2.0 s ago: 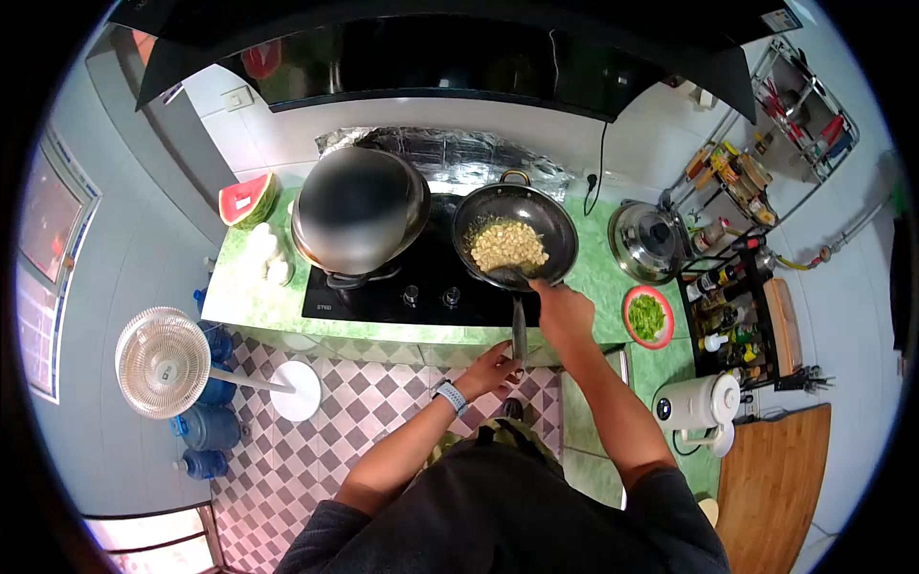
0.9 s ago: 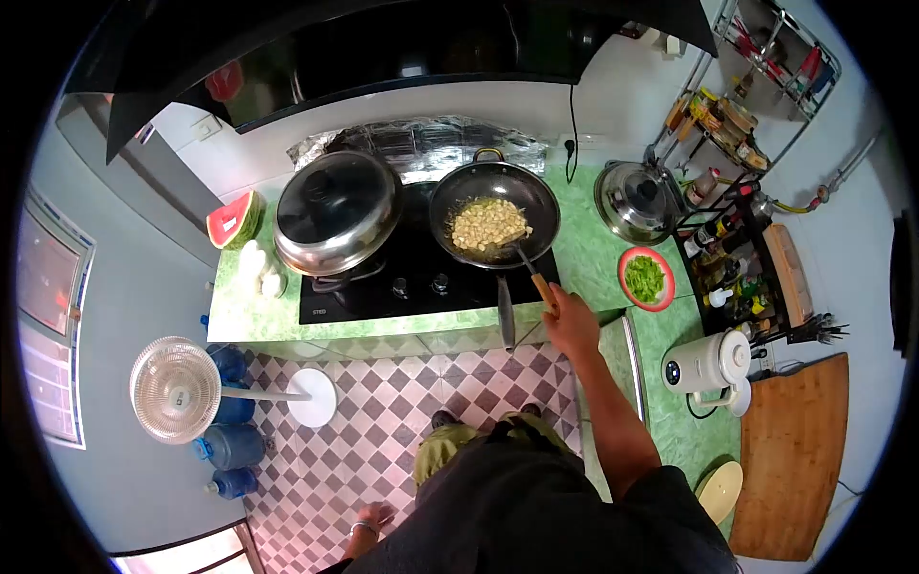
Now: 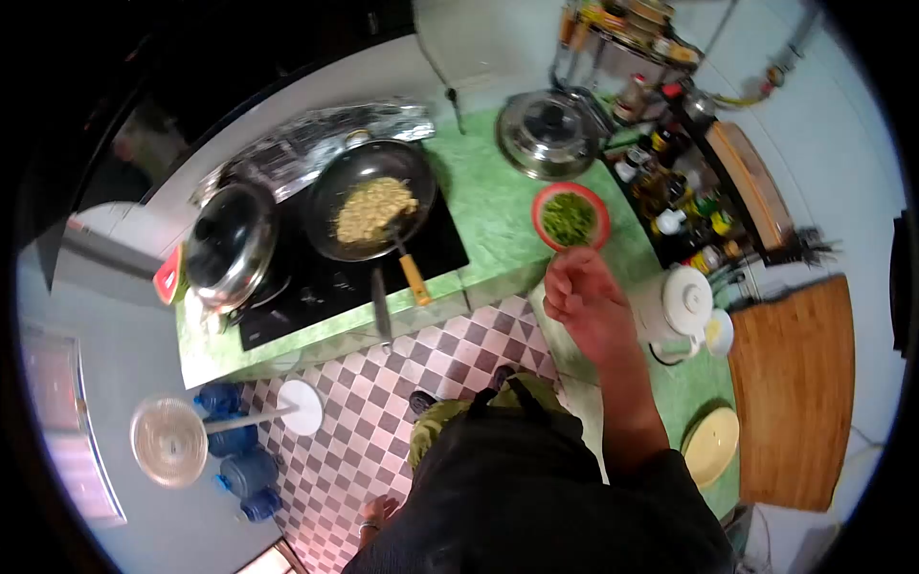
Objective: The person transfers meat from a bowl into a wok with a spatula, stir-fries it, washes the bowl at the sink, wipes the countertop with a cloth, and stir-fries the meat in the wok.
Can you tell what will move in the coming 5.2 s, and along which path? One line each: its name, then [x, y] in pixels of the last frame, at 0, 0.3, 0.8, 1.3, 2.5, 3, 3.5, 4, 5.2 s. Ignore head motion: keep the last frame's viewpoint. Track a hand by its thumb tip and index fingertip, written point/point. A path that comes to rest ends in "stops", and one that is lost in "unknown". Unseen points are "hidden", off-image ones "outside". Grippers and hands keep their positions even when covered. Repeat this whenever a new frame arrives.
metal spatula with wooden handle: [405, 258] [405, 258] [405, 258] [405, 258] [405, 258] [405, 258] [405, 258] [405, 258] [410, 203]
dark red cloth: hidden hidden [687, 534] [687, 534] [708, 537] [704, 534] [683, 533] [672, 528] hidden
left hand: [382, 493]/[387, 491] [354, 460]/[359, 458] [348, 364]/[350, 363] [365, 376]/[366, 377] [452, 483]/[444, 489] [411, 500]/[406, 498] [394, 497]/[399, 504] [373, 477]/[378, 474] [367, 324]/[385, 322]
right hand: [569, 301]/[561, 263] [694, 531]/[749, 508] outside outside [701, 545]/[708, 528] [703, 534]/[707, 525] [678, 522]/[696, 517] [619, 497]/[621, 491] [442, 211]/[440, 193]

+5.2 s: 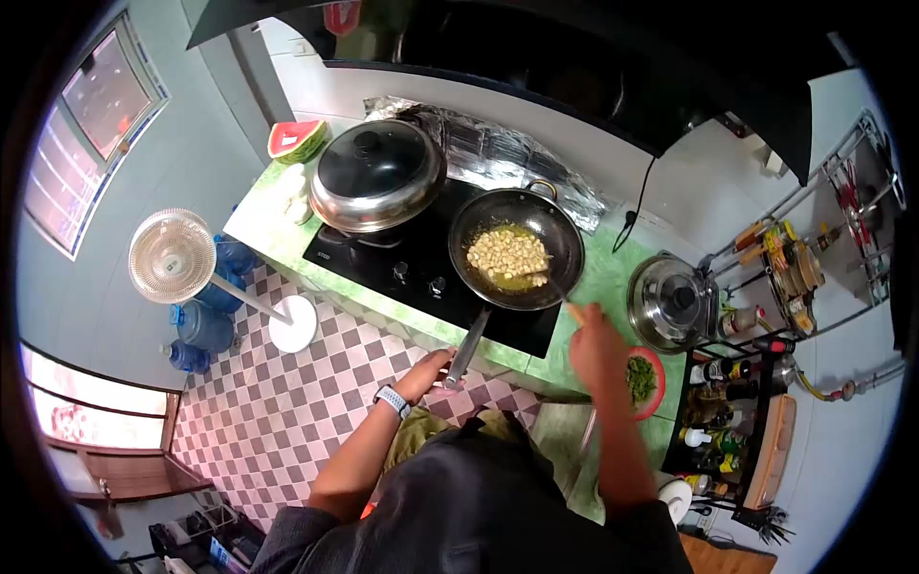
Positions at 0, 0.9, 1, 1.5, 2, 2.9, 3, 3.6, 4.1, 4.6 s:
metal spatula with wooden handle: [561, 294] [541, 276] [534, 269] [523, 255] [546, 241] [510, 260] [527, 244] [527, 269] [515, 287] [553, 291]
left hand: [449, 351]/[460, 357] [480, 353]/[473, 364] [480, 353]/[472, 366] stops
right hand: [584, 327]/[593, 312] [553, 295]/[562, 290] [545, 280]/[556, 277] [536, 272]/[550, 273] [555, 245]/[568, 263] [536, 273]/[524, 257] [542, 260]/[532, 244] [544, 299]/[537, 275] [531, 309]/[529, 294] [585, 312]/[571, 293]

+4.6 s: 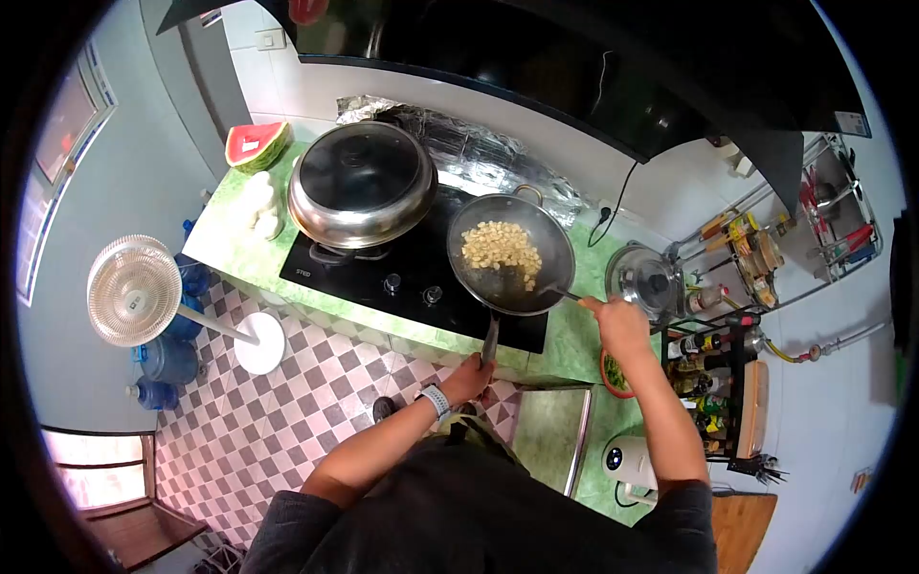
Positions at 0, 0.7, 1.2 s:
metal spatula with wooden handle: [564, 294] [554, 245] [542, 289]
right hand: [603, 314]/[587, 297] [579, 241]/[582, 247] [568, 314]/[564, 302]

